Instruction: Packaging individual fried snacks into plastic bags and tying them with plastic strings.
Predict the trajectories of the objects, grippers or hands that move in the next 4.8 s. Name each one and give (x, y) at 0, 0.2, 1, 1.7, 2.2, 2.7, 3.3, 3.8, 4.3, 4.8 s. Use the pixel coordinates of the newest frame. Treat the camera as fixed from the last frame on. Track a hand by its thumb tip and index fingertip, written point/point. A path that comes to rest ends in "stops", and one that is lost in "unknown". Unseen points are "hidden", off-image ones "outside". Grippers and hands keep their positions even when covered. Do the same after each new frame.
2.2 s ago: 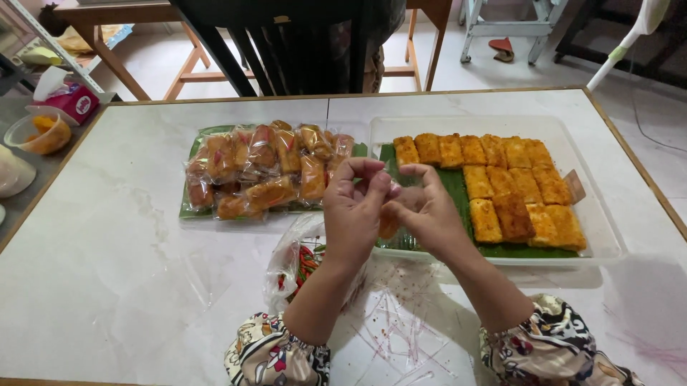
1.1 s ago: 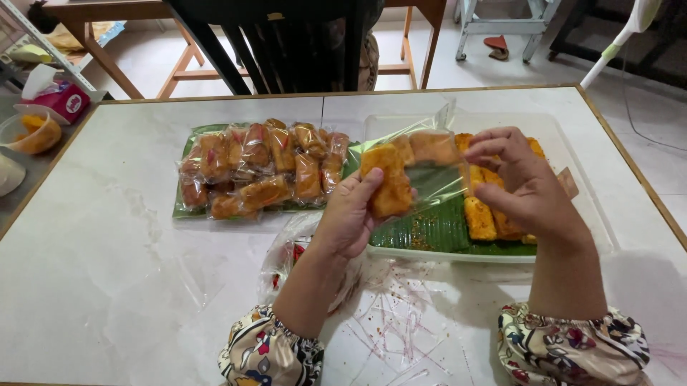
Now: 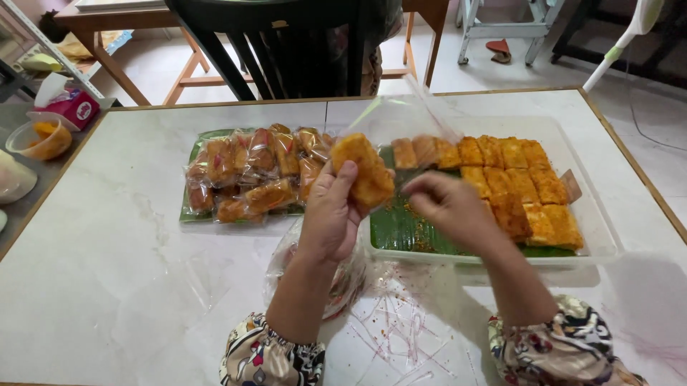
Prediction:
breaded fried snack: (363, 172) (334, 162) (330, 163) (314, 157) (399, 194) (418, 213) (419, 211) (404, 196) (433, 198) (439, 228)
clear plastic snack bag: (389, 145) (353, 122) (348, 127) (334, 125) (429, 184) (438, 198) (434, 196) (424, 179) (433, 184) (439, 214)
small red chili: hidden hidden hidden (409, 210) (473, 173) (433, 199) (420, 209) hidden hidden hidden
left hand: (350, 162)/(355, 149) (316, 154)/(326, 141) (313, 158)/(318, 143) (302, 152)/(306, 143) (394, 189)/(401, 174) (416, 201)/(422, 194) (415, 195)/(425, 188) (416, 202)/(409, 180) (412, 198)/(395, 166) (418, 202)/(418, 195)
right hand: (417, 205)/(408, 197) (333, 266)/(332, 263) (322, 258)/(322, 259) (417, 219)/(401, 206) (486, 175)/(475, 168) (436, 207)/(440, 201) (446, 184)/(443, 183) (467, 205)/(455, 197) (454, 185)/(486, 141) (466, 211)/(472, 179)

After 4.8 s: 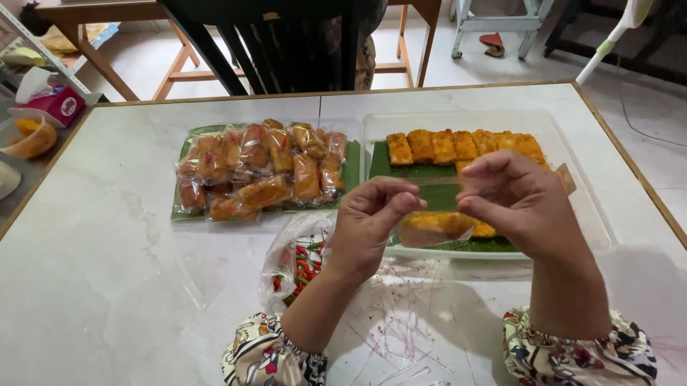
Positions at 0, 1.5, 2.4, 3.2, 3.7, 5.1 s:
breaded fried snack: (435, 225) (425, 265) (382, 214) (428, 196) (428, 187) (422, 190)
clear plastic snack bag: (435, 211) (436, 251) (395, 197) (426, 168) (428, 169) (422, 188)
left hand: (414, 200)/(413, 192) (443, 224)/(428, 229) (339, 176)/(345, 177) (394, 177)/(406, 173) (390, 176)/(390, 178) (381, 177)/(375, 194)
right hand: (462, 208)/(468, 176) (449, 224)/(444, 225) (481, 198)/(468, 149) (465, 166)/(458, 170) (474, 158)/(458, 168) (459, 168)/(463, 187)

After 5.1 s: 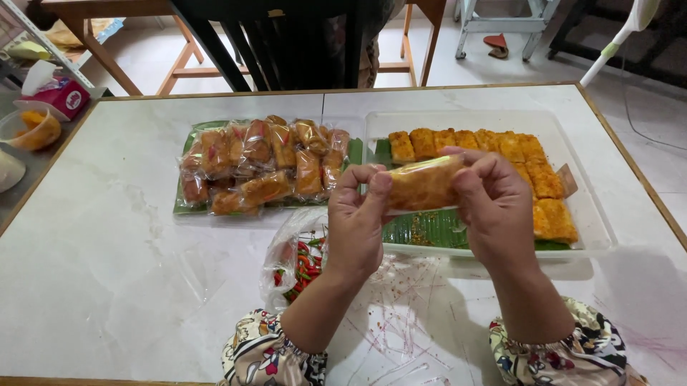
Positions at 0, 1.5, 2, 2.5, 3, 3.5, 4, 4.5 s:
breaded fried snack: (423, 187) (444, 229) (298, 144) stops
clear plastic snack bag: (423, 184) (444, 226) (298, 144) stops
clear plastic snack bag: hidden hidden hidden (487, 328) (463, 258) (449, 218) (335, 154) (353, 156)
left hand: (383, 173)/(376, 190) (438, 242)/(439, 212) (331, 157)/(318, 148) (269, 163)/(257, 130) (447, 268)/(436, 187) (413, 237)/(422, 206) (328, 167)/(317, 164) (335, 164)/(328, 163)
right hand: (461, 164)/(464, 184) (464, 220)/(455, 193) (473, 230)/(427, 209) (523, 350)/(495, 289) (484, 252)/(486, 239) (491, 226)/(502, 209) (503, 307)/(459, 299) (492, 297)/(463, 285)

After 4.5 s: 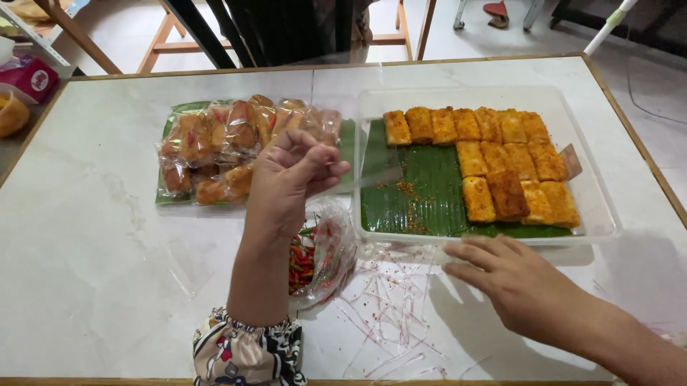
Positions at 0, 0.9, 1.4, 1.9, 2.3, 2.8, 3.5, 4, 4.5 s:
breaded fried snack: (397, 128) (374, 132) (399, 138) (419, 183) (426, 170) (418, 144) (426, 150) (430, 147) (436, 178)
clear plastic snack bag: (343, 139) (336, 141) (348, 131) (373, 125) (405, 142) (418, 142) (419, 149) (425, 149) (467, 185)
left hand: (324, 148)/(316, 147) (330, 149)/(322, 136) (343, 139)/(334, 136) (393, 140)/(380, 140) (412, 151)/(396, 140) (441, 172)/(427, 153) (438, 179)/(434, 176) (442, 198)/(444, 192) (423, 189)/(418, 158)
right hand: (491, 284)/(461, 272) (383, 123)/(390, 121) (398, 159)/(402, 147) (420, 198)/(413, 175) (427, 181)/(424, 163) (437, 170)/(433, 126) (434, 179)/(441, 106) (436, 159)/(445, 114) (449, 167)/(458, 150)

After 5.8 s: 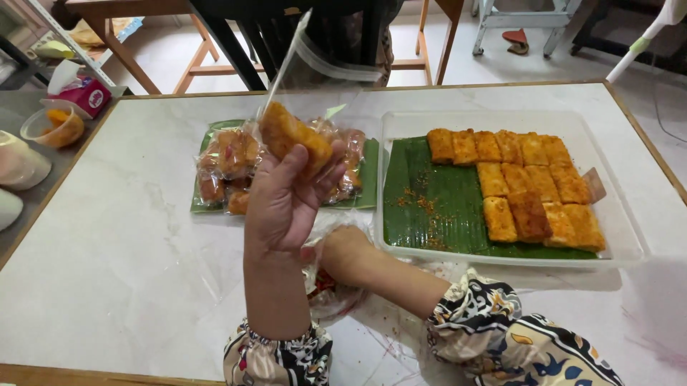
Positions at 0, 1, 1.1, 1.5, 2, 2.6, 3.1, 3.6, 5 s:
breaded fried snack: (295, 140) (340, 153) (364, 163) (363, 160) (418, 197) (397, 185) (381, 189) (380, 189) (396, 173)
clear plastic snack bag: (313, 96) (380, 138) (406, 149) (402, 148) (462, 204) (446, 190) (427, 195) (423, 195) (439, 164)
small red chili: hidden hidden (484, 109) (460, 201) hidden hidden hidden hidden hidden
small green chili: hidden (500, 158) (556, 133) (528, 176) (496, 167) (554, 149) hidden hidden hidden
left hand: (302, 150)/(311, 130) (354, 169)/(350, 138) (375, 178)/(370, 139) (370, 175)/(372, 146) (421, 214)/(432, 192) (405, 204)/(420, 185) (386, 200)/(399, 185) (387, 202)/(393, 190) (404, 183)/(408, 161)
right hand: (319, 261)/(327, 255) (507, 167)/(496, 158) (562, 144)/(558, 135) (548, 171)/(536, 164) (506, 167)/(500, 166) (554, 152)/(559, 140) (433, 170)/(417, 173) (401, 189)/(400, 179) (511, 154)/(492, 153)

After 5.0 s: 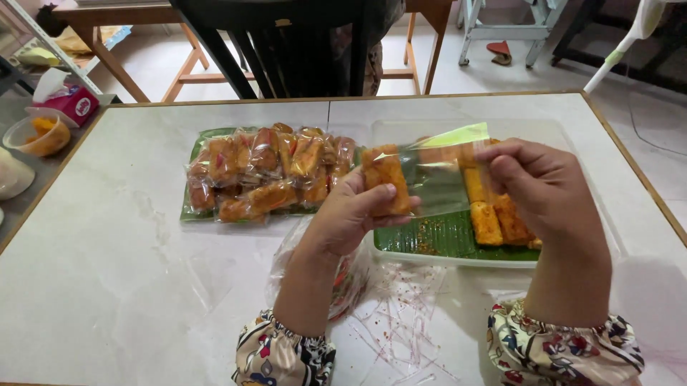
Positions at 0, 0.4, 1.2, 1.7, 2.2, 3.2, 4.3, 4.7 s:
breaded fried snack: (386, 180) (413, 200) (419, 203) (422, 204) (421, 203) (452, 204) (435, 260) (442, 258)
clear plastic snack bag: (427, 172) (446, 198) (451, 196) (455, 197) (443, 192) (450, 183) (446, 240) (447, 234)
left hand: (394, 190)/(398, 169) (412, 194)/(422, 180) (416, 192)/(424, 185) (420, 194)/(428, 186) (423, 198)/(427, 182) (424, 196)/(417, 184) (452, 215)/(447, 213) (444, 215)/(448, 206)
right hand: (495, 162)/(477, 160) (461, 199)/(458, 194) (470, 179)/(465, 167) (461, 190)/(456, 188) (436, 186)/(435, 187) (477, 167)/(510, 142) (448, 208)/(456, 211) (463, 224)/(452, 191)

